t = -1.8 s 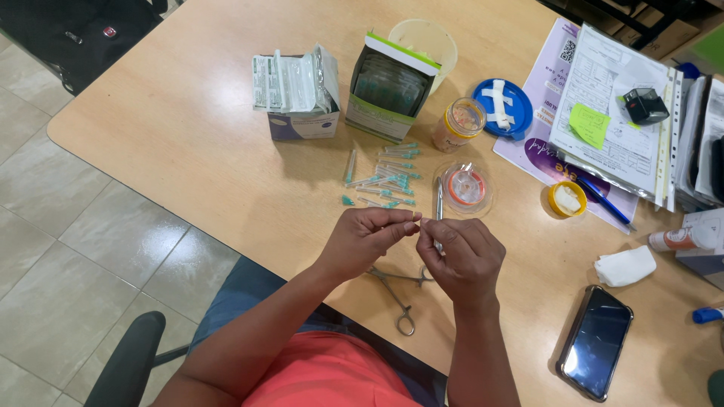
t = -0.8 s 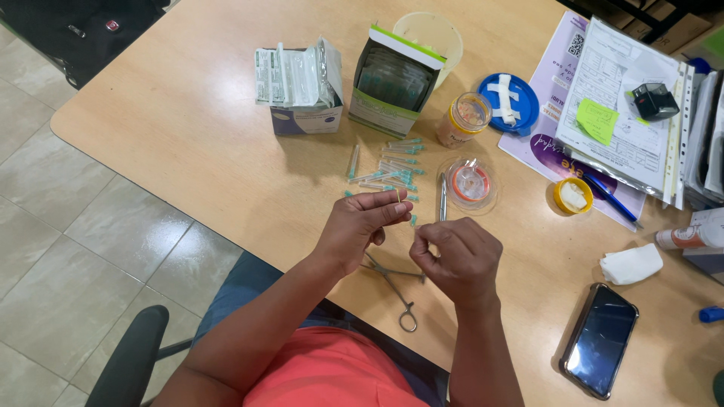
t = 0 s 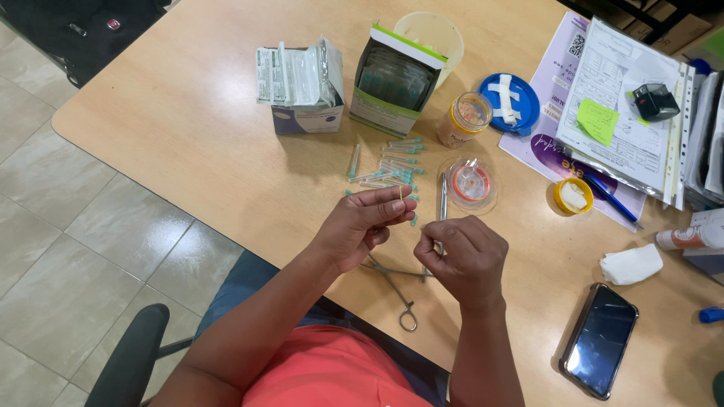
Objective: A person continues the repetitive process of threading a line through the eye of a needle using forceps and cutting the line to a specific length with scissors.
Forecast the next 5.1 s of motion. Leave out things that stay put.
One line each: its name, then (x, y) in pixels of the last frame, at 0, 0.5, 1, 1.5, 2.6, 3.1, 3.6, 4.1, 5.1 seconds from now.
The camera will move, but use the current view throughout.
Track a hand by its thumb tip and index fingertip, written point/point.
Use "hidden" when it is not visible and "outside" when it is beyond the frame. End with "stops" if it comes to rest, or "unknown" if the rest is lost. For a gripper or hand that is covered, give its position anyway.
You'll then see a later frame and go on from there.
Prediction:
thin threaded needle with yellow sleeve: (400, 194) (412, 216) (411, 230) (403, 199) (426, 232) (420, 240) (404, 248) (413, 231) (411, 220)
left hand: (404, 206)/(410, 188) (412, 224)/(415, 209) (406, 240)/(417, 227) (405, 212)/(409, 194) (414, 246)/(426, 234) (417, 251)/(419, 232) (402, 253)/(409, 226) (411, 236)/(413, 207) (400, 221)/(402, 217)
right hand: (436, 227)/(425, 232) (439, 229)/(432, 236) (454, 220)/(449, 220) (429, 234)/(425, 237) (432, 225)/(433, 227) (415, 255)/(421, 208) (404, 254)/(400, 243) (420, 223)/(417, 226) (388, 245)/(416, 202)

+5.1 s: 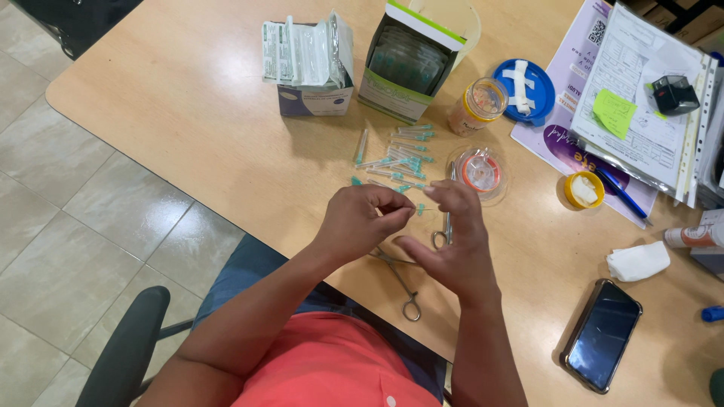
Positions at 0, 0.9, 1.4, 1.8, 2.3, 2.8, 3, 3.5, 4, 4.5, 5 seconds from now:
thin threaded needle with yellow sleeve: (421, 209) (404, 224) (444, 202) (448, 201) (469, 194) (468, 158) (460, 163) (456, 167) (451, 165) (455, 170) (450, 175)
left hand: (410, 210)/(412, 206) (399, 228)/(403, 223) (377, 191)/(380, 186) (400, 198)/(397, 198) (430, 179)/(428, 177) (441, 149)/(452, 148) (444, 165)/(453, 161) (449, 169)/(459, 164) (444, 171)/(450, 162) (444, 168)/(455, 168) (446, 178)/(451, 180)
right hand: (397, 235)/(429, 191) (406, 228)/(403, 223) (452, 200)/(450, 202) (454, 197)/(453, 201) (475, 192)/(475, 195) (479, 160)/(475, 165) (470, 166)/(466, 170) (466, 166)/(462, 170) (458, 167)/(459, 163) (446, 176)/(477, 142) (454, 175)/(460, 162)

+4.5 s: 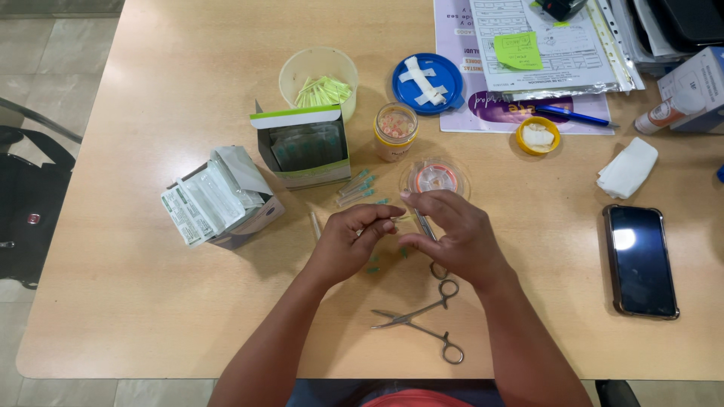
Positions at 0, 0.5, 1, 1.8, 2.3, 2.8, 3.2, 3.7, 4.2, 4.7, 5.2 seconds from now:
thin threaded needle with yellow sleeve: (403, 218) (401, 228) (400, 234) (398, 226) (400, 231) (399, 235) (400, 232) (402, 232) (400, 229) (411, 222) (400, 116)
left hand: (392, 223)/(402, 217) (400, 229)/(406, 226) (393, 238)/(394, 238) (391, 232)/(393, 231) (394, 236)/(394, 235) (396, 235)/(396, 234) (392, 233)/(407, 223) (398, 240)/(401, 211) (396, 239)/(400, 212) (397, 231)/(401, 220) (387, 217)/(388, 211)
right hand: (397, 234)/(403, 191) (403, 230)/(400, 217) (397, 240)/(394, 224) (402, 231)/(402, 224) (400, 232)/(403, 223) (401, 233)/(402, 234) (406, 232)/(407, 231) (407, 227)/(410, 218) (403, 228)/(399, 222) (425, 222)/(429, 212) (413, 112)/(415, 107)

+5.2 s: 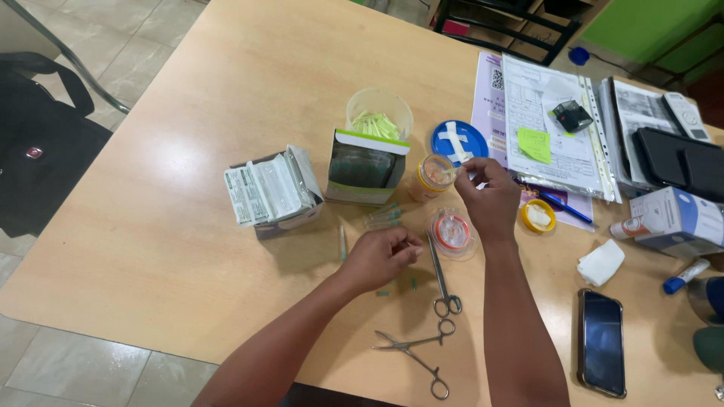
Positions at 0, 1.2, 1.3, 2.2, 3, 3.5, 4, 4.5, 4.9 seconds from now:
hypodermic needle with green hub: hidden hidden hidden (405, 257) (430, 257) (490, 255) (405, 306) (432, 282) (411, 294)
left hand: (419, 251)/(419, 247) (407, 244)/(411, 238) (407, 245)/(412, 238) (390, 257)/(390, 256) (415, 269)/(413, 268) (399, 260)/(398, 254) (387, 239)/(389, 235) (384, 290)/(383, 279) (385, 282)/(379, 270)
right hand: (463, 171)/(466, 167) (425, 200)/(445, 177) (424, 203)/(439, 178) (407, 264)/(410, 257) (428, 259)/(428, 264) (498, 244)/(490, 255) (401, 288)/(397, 298) (433, 287)/(431, 280) (416, 301)/(411, 292)

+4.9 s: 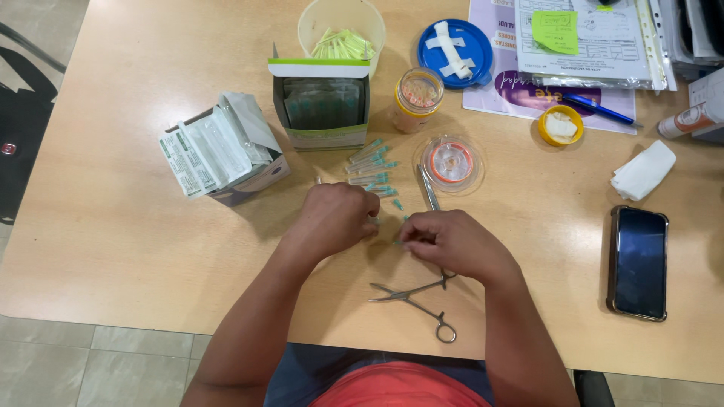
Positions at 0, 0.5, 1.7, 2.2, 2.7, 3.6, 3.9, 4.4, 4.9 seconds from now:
clear spool of orange line: (450, 162) (449, 157) (431, 176) (455, 191) (433, 249) (454, 206) (452, 199) (447, 201) (434, 240)
hypodermic needle with green hub: (399, 243) (385, 243) stops
left hand: (373, 232)/(366, 219) (384, 210)/(378, 199) (391, 188)/(398, 185) (393, 192)/(398, 196) (372, 187)/(381, 197) (409, 213)/(412, 192) (415, 216)/(418, 200) (410, 211)/(417, 210) (385, 186)/(392, 200)
right hand: (409, 248)/(403, 239) (430, 176)/(477, 131) (435, 195)/(470, 153) (477, 173)/(477, 148) (432, 210)/(418, 192) (477, 176)/(478, 173) (489, 174)/(493, 176) (474, 182)/(485, 183) (429, 215)/(433, 193)

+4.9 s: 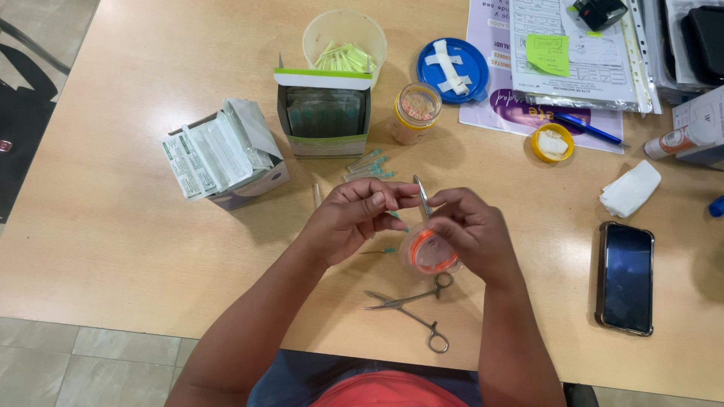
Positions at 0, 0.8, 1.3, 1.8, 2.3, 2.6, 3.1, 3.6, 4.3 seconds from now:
clear spool of orange line: (432, 250) (444, 262) (431, 265) (454, 271) (448, 275) (446, 275) (457, 274) (448, 280) (455, 256)
left hand: (387, 195)/(394, 208) (420, 233)/(421, 185) (412, 221)/(415, 221) (388, 186)/(363, 138) (427, 243)/(428, 231) (415, 222)/(416, 224) (360, 162)/(352, 143) (420, 235)/(423, 210) (391, 205)/(395, 200)
right hand: (428, 225)/(432, 203) (430, 228)/(424, 233) (421, 254)/(415, 233) (437, 232)/(424, 236) (428, 238)/(422, 246) (420, 250)/(417, 247) (440, 229)/(428, 236) (422, 238)/(416, 247) (456, 253)/(447, 228)

